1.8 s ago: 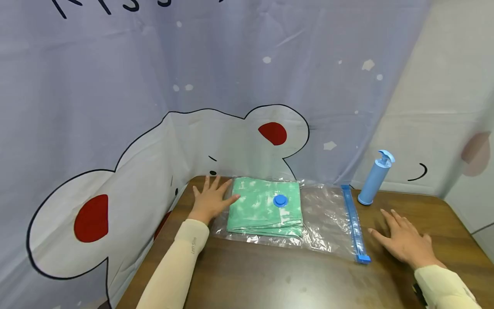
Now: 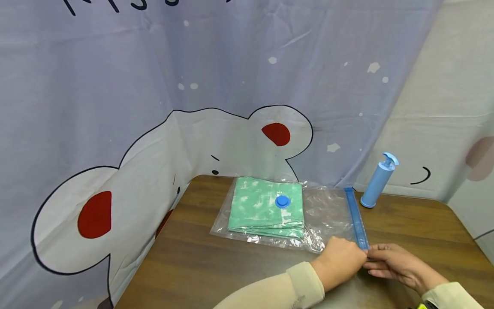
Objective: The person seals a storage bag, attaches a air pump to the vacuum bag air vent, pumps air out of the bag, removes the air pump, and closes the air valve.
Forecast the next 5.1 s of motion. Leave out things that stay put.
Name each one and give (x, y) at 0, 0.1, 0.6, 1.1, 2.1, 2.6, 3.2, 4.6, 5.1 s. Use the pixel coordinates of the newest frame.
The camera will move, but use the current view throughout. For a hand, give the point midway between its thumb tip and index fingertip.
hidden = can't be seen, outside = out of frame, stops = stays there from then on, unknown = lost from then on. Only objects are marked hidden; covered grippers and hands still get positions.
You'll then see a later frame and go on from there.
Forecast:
right hand: (359, 250) (359, 250) (357, 245) (360, 243) (352, 237) (351, 235) (351, 233) (349, 230) (348, 228)

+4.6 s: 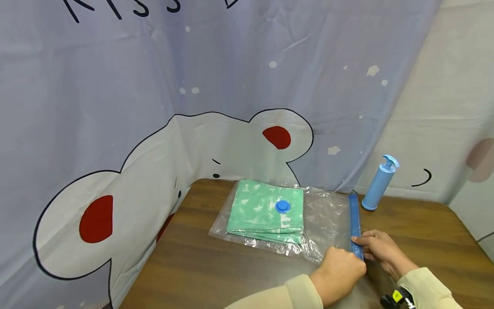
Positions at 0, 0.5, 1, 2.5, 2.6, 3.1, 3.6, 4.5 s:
small blue sealing clip: (357, 240) (357, 238) (356, 236) (354, 229) (354, 229) (355, 225) (355, 222) (356, 216)
right hand: (349, 237) (348, 235) (349, 232) (348, 226) (347, 226) (348, 222) (348, 219) (348, 215)

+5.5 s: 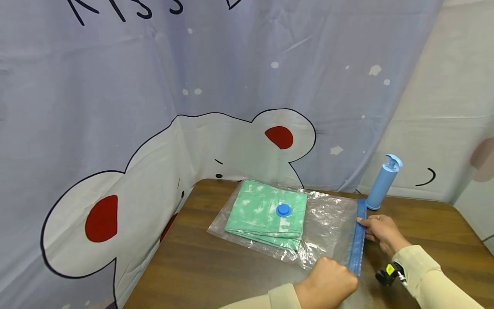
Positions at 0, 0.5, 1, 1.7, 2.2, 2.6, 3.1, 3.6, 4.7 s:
small blue sealing clip: (361, 221) (362, 218) (362, 217) (363, 214) (363, 212) (363, 210) (363, 208) (364, 206) (364, 203)
right hand: (352, 220) (352, 216) (354, 216) (355, 214) (356, 211) (355, 209) stops

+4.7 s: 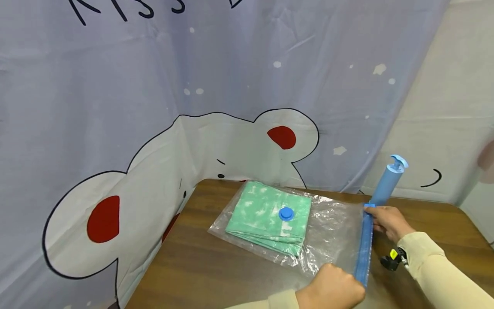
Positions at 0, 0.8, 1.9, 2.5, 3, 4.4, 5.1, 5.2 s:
clear vacuum bag with folded green cloth: (292, 229) (295, 226) (303, 225) (299, 223) stops
small blue sealing clip: (370, 207) (359, 195) stops
left hand: (345, 290) (329, 255) (255, 197) (253, 200) stops
right hand: (360, 210) (356, 228) (343, 198) (287, 205) (285, 211) stops

